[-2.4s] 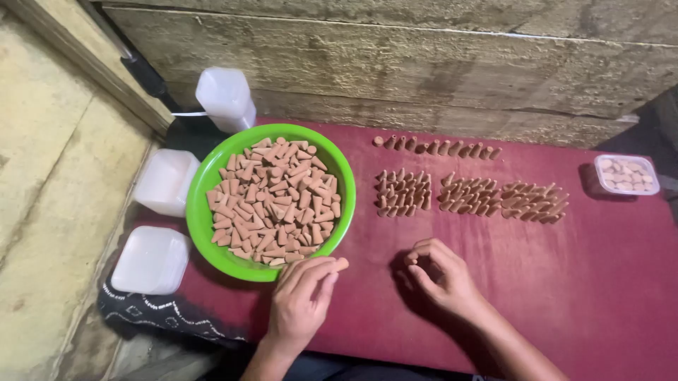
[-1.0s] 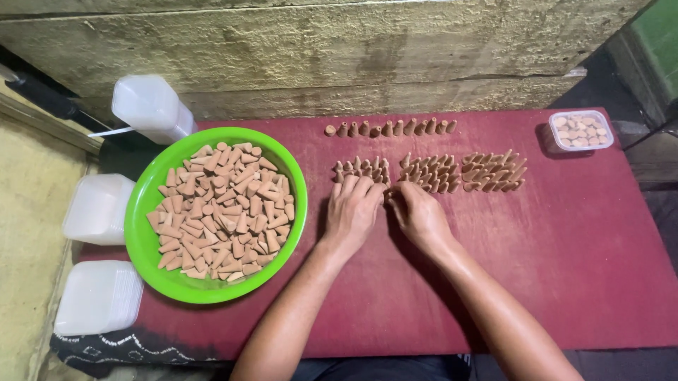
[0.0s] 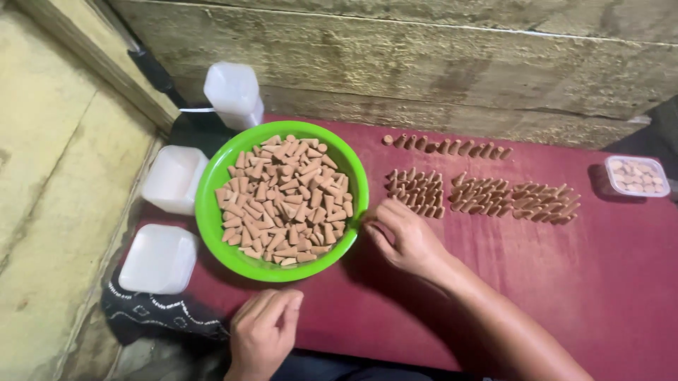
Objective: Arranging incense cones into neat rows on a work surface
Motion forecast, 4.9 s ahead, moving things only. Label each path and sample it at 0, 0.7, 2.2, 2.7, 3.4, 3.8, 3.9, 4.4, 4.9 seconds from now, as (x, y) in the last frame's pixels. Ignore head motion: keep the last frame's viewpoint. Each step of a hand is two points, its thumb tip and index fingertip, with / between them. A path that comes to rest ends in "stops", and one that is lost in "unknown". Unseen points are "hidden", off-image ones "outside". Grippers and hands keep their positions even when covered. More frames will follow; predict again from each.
left hand: (295, 298)/(300, 298) (245, 246)/(249, 227) (307, 166)/(296, 146) (329, 207)/(340, 195) (336, 238)/(353, 207) (293, 174)/(296, 153) (293, 191)/(293, 151) (307, 244)/(324, 215) (291, 172)/(271, 136)
right hand: (367, 227)/(365, 222) (262, 219)/(267, 190) (362, 200)/(352, 152) (362, 200)/(358, 146) (363, 190)/(358, 149) stops

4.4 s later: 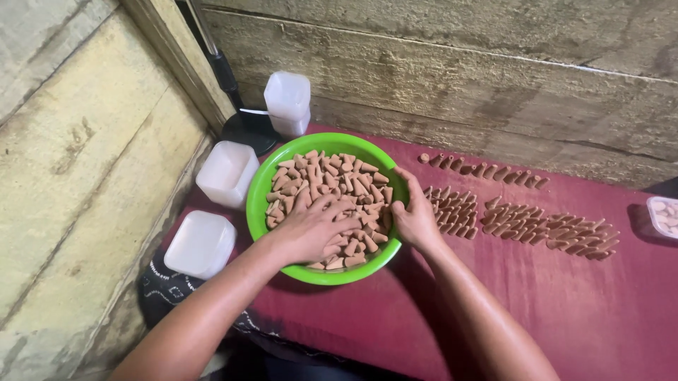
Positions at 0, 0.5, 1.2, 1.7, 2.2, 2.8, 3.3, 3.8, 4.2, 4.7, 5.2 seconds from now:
left hand: (337, 250)/(356, 224) (329, 180)/(315, 144) (371, 222)/(366, 197) (334, 189)/(314, 163) (341, 251)/(341, 236) (369, 258)/(386, 228) (307, 216)/(311, 203) (293, 166)/(299, 149) (291, 165)/(298, 144) (288, 164)/(294, 144) (286, 164)/(293, 148)
right hand: (395, 204)/(393, 165) (395, 205)/(393, 167) (392, 202)/(390, 167) (393, 205)/(388, 171) (397, 204)/(389, 173) (399, 206)/(386, 174) (398, 210)/(386, 177) (387, 176)/(376, 142) (365, 154)/(364, 146) (320, 199)/(316, 186) (343, 167)/(331, 153)

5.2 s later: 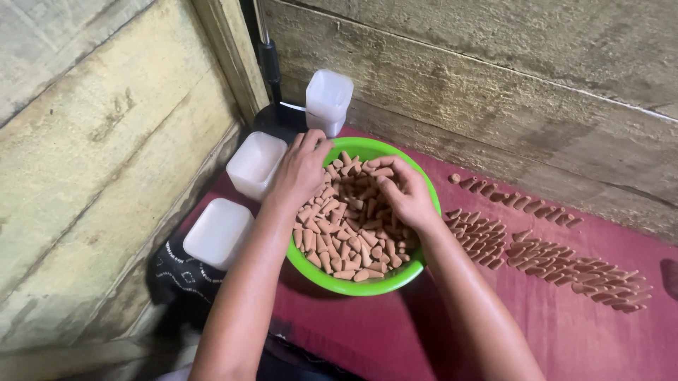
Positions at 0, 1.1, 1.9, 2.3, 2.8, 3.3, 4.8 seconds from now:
left hand: (318, 164)/(328, 149) (340, 185)/(337, 182) (343, 187)/(341, 182) (336, 151)/(339, 147) (328, 154)/(334, 150) (312, 173)/(315, 165) (312, 175)/(317, 171)
right hand: (380, 177)/(370, 161) (387, 173)/(382, 154) (389, 171)/(386, 160) (386, 167)/(380, 159) (343, 233)/(342, 211) (363, 272)/(347, 228) (362, 218)/(358, 201)

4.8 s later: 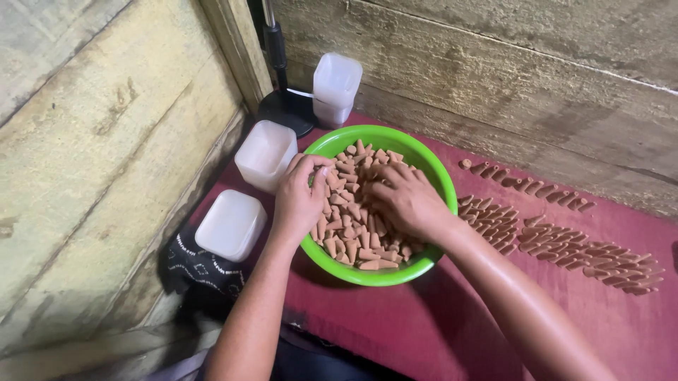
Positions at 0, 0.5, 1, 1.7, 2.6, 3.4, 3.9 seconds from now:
brown incense cone: (326, 169) (324, 170) (325, 171) (335, 167) (474, 300) (541, 258) (534, 252)
brown incense cone: hidden hidden hidden (386, 200) (497, 323) (552, 271) (544, 260)
left hand: (324, 167)/(329, 162) (323, 167)/(329, 163) (326, 168)/(332, 164) (335, 174)/(338, 152) (474, 304)/(477, 292) (538, 265)/(544, 260) (532, 258)/(532, 253)
right hand: (374, 208)/(369, 191) (402, 232)/(401, 210) (378, 226)/(374, 203) (395, 202)/(396, 193) (498, 315)/(489, 305) (549, 277)/(555, 270) (540, 266)/(545, 263)

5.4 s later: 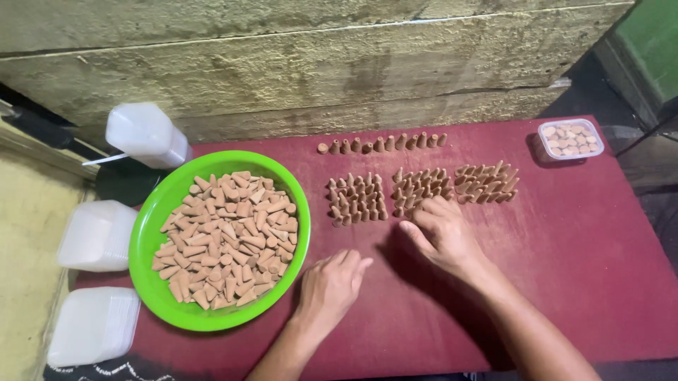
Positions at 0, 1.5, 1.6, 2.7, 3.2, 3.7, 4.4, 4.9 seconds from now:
left hand: (369, 262)/(351, 275) (244, 252)/(204, 219) (255, 263)/(229, 223) (231, 276)/(244, 248) (193, 288)/(204, 279) (195, 288)/(206, 279) (168, 271)/(181, 264) (155, 250)/(156, 232)
right hand: (404, 226)/(426, 235) (255, 219)/(255, 211) (257, 218)/(256, 210) (255, 227)/(249, 216) (256, 233)/(252, 219) stops

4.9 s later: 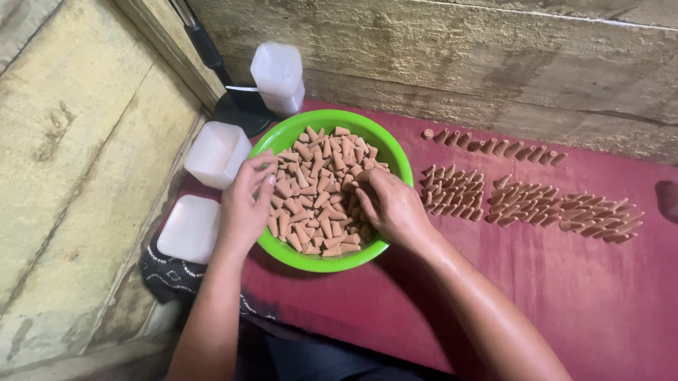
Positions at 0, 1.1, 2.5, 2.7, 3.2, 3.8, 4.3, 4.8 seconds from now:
brown incense cone: hidden (301, 234) (432, 269) (469, 251) (527, 222) hidden hidden (521, 221)
brown incense cone: (356, 184) (357, 182) (506, 284) (538, 273) (541, 228) (531, 221) (546, 223) (533, 222)
left hand: (269, 179)/(274, 164) (310, 241)/(310, 224) (432, 270)/(434, 262) (470, 257)/(473, 249) (520, 228)/(517, 226) (512, 225)/(512, 219) (515, 226)/(516, 218) (452, 273)/(435, 275)
right hand: (356, 194)/(357, 181) (360, 193)/(356, 176) (499, 282)/(499, 278) (530, 271)/(533, 262) (532, 233)/(536, 224) (523, 229)/(523, 217) (529, 231)/(534, 221) (505, 251)/(520, 275)

